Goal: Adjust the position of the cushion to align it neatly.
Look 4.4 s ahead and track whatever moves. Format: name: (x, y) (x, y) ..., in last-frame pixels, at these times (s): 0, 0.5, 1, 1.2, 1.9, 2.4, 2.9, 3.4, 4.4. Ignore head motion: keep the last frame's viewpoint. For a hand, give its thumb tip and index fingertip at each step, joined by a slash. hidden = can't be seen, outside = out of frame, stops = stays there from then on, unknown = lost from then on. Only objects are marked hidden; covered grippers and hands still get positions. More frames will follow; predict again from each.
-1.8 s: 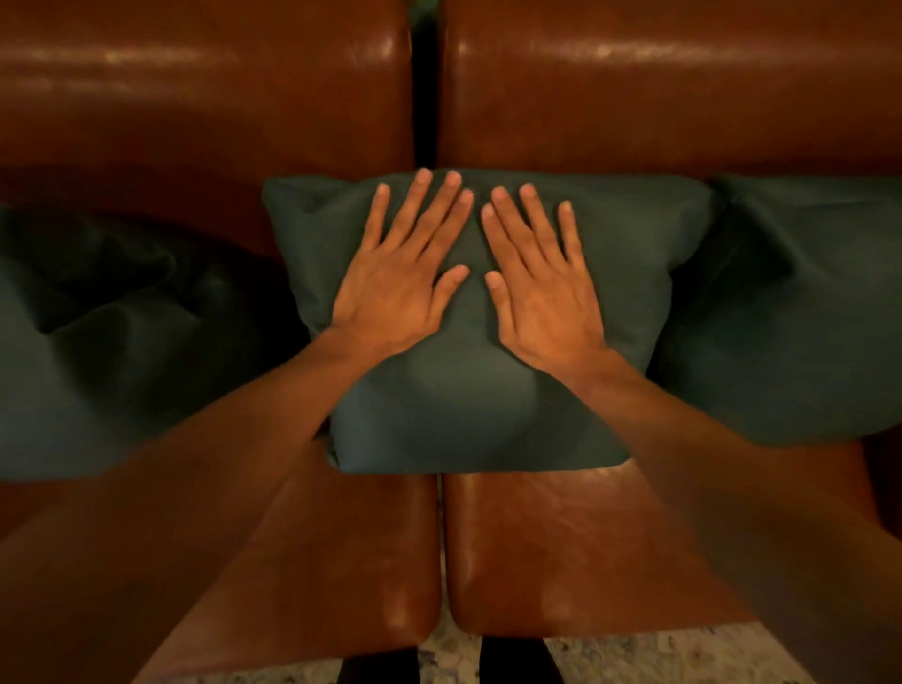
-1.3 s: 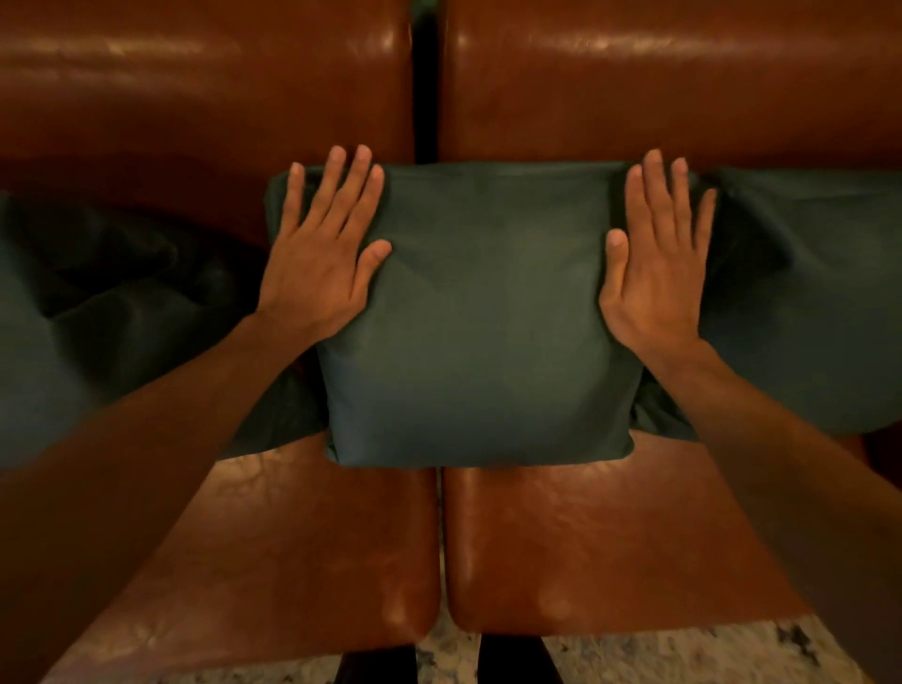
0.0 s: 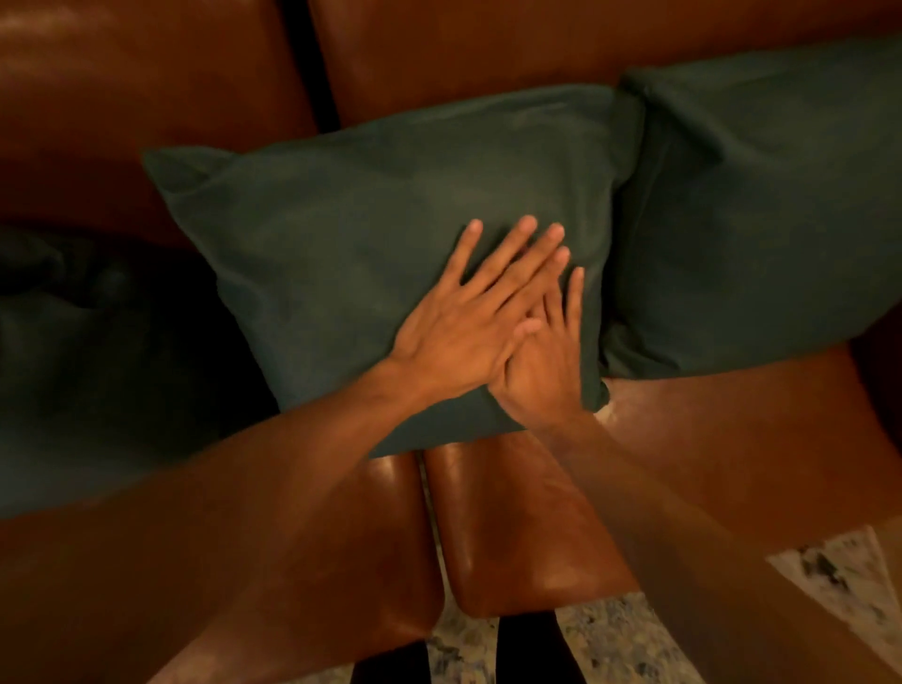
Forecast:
dark green cushion: (416, 268) (413, 263) (429, 263) (434, 268) (432, 264) (442, 266) (423, 285) (429, 287) (432, 293)
left hand: (537, 309)/(555, 239) (529, 298)/(540, 228) (518, 298)/(519, 221) (451, 314)/(441, 240) (407, 402)/(391, 359) (371, 441)/(362, 394) (389, 183)/(374, 103) (366, 188)/(322, 112) (271, 237)/(280, 249)
right hand: (495, 314)/(521, 250) (565, 373)/(591, 332) (539, 310)/(559, 247) (432, 288)/(426, 219) (388, 282)/(346, 238) (385, 282)/(348, 230) (410, 199)/(402, 121) (515, 179)/(517, 107) (422, 224)/(410, 223)

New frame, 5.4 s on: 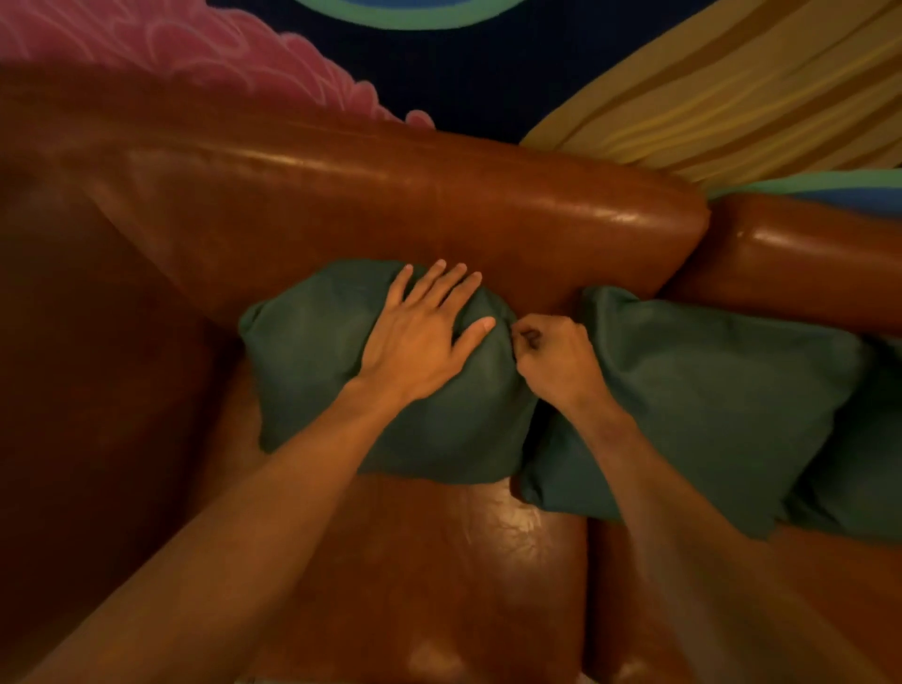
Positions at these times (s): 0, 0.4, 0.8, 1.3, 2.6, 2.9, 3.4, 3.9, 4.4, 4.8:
dark green cushion: (388, 374) (386, 373) (388, 381) (390, 375) (424, 375) (428, 380) (433, 382) stops
left hand: (486, 318)/(472, 274) (482, 326)/(469, 284) (487, 333)/(470, 289) (482, 331)/(466, 295) (357, 267)/(380, 252) (273, 297)/(305, 305) (313, 324)/(291, 341) (263, 269)/(268, 289) (268, 252)/(279, 257) (256, 263)/(257, 259)
right hand: (519, 336)/(508, 344) (514, 351)/(494, 339) (521, 360)/(507, 357) (587, 322)/(586, 323) (437, 306)/(438, 296) (424, 311)/(425, 309) (434, 308)/(438, 314) (433, 302)/(435, 310) (303, 275)/(314, 249) (288, 289)/(305, 268)

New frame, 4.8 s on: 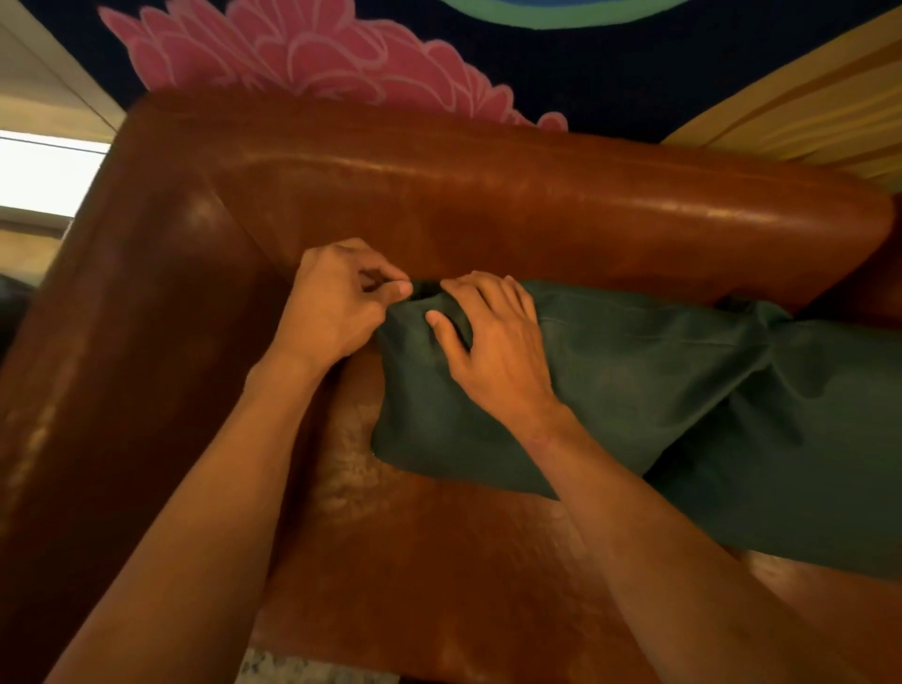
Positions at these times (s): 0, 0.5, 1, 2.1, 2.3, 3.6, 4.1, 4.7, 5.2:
dark green cushion: (550, 389) (547, 389) (547, 385) (541, 384) (543, 381) (508, 387) (522, 381) (537, 387) (537, 387)
left hand: (405, 283)/(406, 279) (357, 278)/(393, 261) (368, 255)/(367, 264) (380, 213)/(356, 258) (378, 210)/(357, 268) unknown
right hand: (438, 311)/(449, 287) (442, 315)/(452, 289) (440, 315)/(458, 284) (556, 363)/(582, 329) (556, 358)/(581, 322) (359, 255)/(369, 259) (359, 258)/(384, 265) (495, 272)/(498, 283) (706, 410)/(710, 412)

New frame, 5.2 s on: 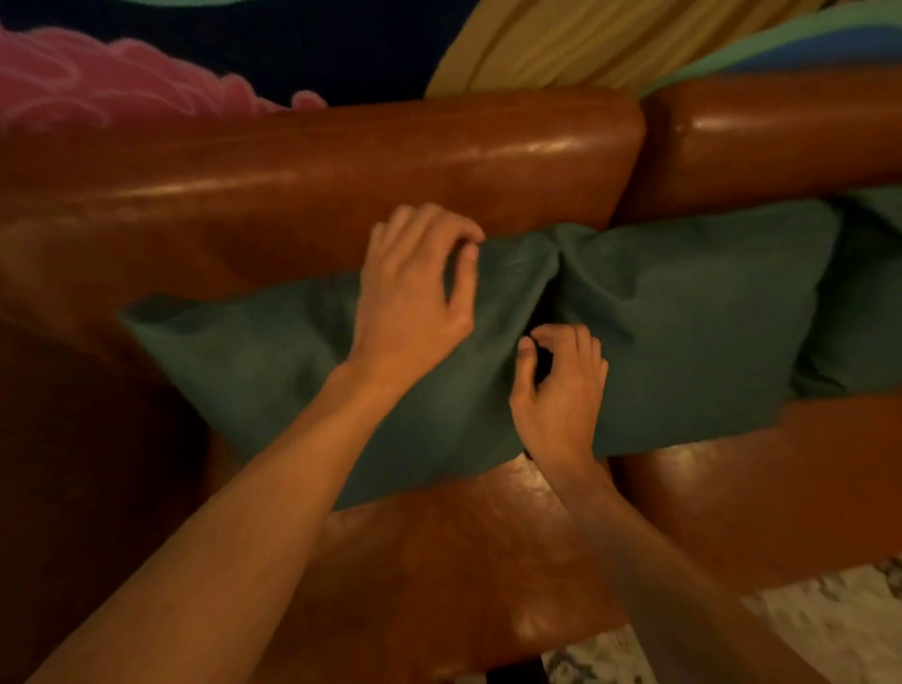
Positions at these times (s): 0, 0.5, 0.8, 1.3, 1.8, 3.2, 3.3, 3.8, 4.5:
dark green cushion: (359, 367) (357, 363) (353, 365) (371, 373) (383, 374) (364, 349) (365, 353) (379, 350) (385, 354)
left hand: (467, 246)/(471, 244) (568, 264)/(560, 236) (547, 251)/(549, 250) (558, 266)/(553, 249) (366, 342)/(360, 307) (353, 294)/(339, 243) (345, 308)/(333, 255) stops
right hand: (529, 342)/(534, 343) (528, 447)/(526, 427) (528, 450)/(526, 437) (537, 452)/(538, 434) (401, 342)/(403, 298) (375, 291)/(378, 240) (355, 308)/(356, 259) (419, 290)/(413, 236) (367, 310)/(361, 255)

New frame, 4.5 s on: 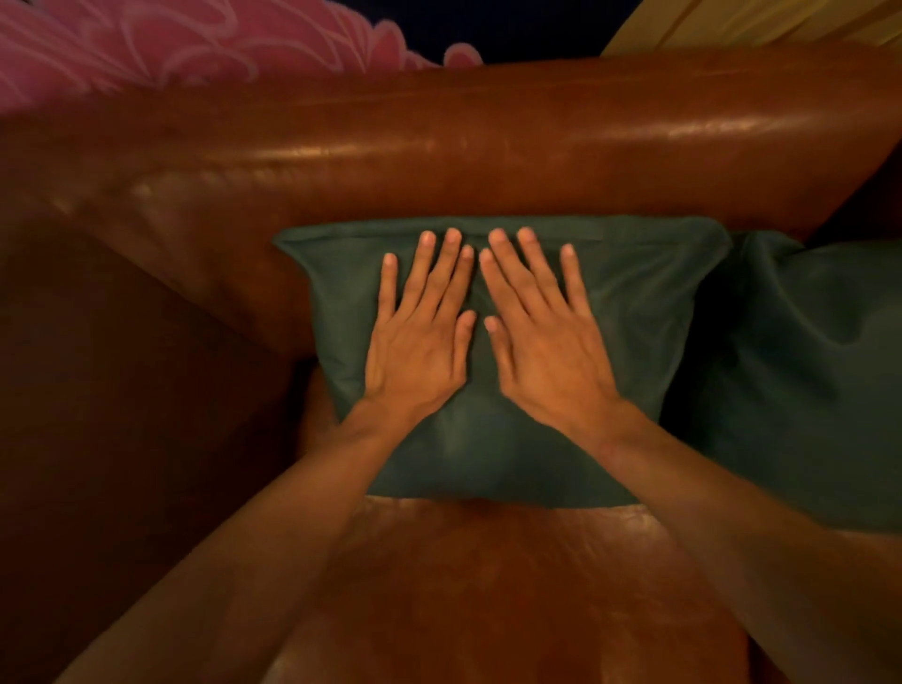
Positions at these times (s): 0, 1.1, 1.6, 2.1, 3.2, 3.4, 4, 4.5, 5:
dark green cushion: (500, 360) (494, 356) (487, 357) (498, 347) (491, 373) (488, 365) (499, 357) (503, 389) (501, 386)
left hand: (464, 307)/(457, 244) (372, 299)/(330, 234) (608, 380)/(616, 303) (592, 348)/(606, 283) (483, 381)/(464, 322) (422, 423)/(369, 388) (398, 437)/(340, 430) (380, 281)/(286, 242) (317, 231)/(313, 249)
right hand: (496, 311)/(500, 246) (499, 306)/(497, 245) (606, 280)/(616, 231) (587, 380)/(615, 329) (469, 360)/(458, 300) (474, 348)/(461, 295) (470, 351)/(456, 298) (624, 277)/(639, 225) (716, 241)/(712, 245)

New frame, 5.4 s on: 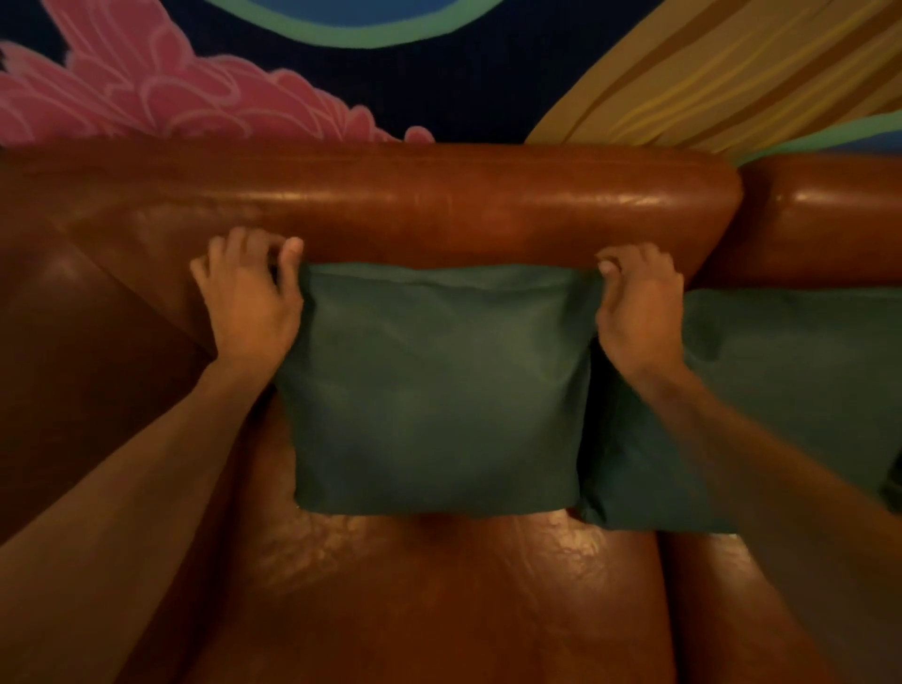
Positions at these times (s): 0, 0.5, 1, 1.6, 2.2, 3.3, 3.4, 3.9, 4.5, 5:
dark green cushion: (440, 385) (443, 379) (437, 389) (356, 390) (355, 382) (342, 387) stops
left hand: (284, 238)/(280, 255) (382, 309)/(370, 256) (367, 288)/(346, 274) (257, 295)/(231, 276) (254, 294)/(217, 265) (390, 316)/(383, 308) (460, 328)/(451, 325) (706, 344)/(689, 350) (744, 291)/(709, 287) (720, 273)/(678, 298)
right hand: (614, 265)/(607, 263) (526, 322)/(531, 274) (547, 298)/(563, 297) (455, 301)/(470, 287) (455, 291)/(471, 268) (504, 324)/(518, 282) (540, 327)/(551, 292) (863, 364)/(852, 352) outside/(896, 290) outside

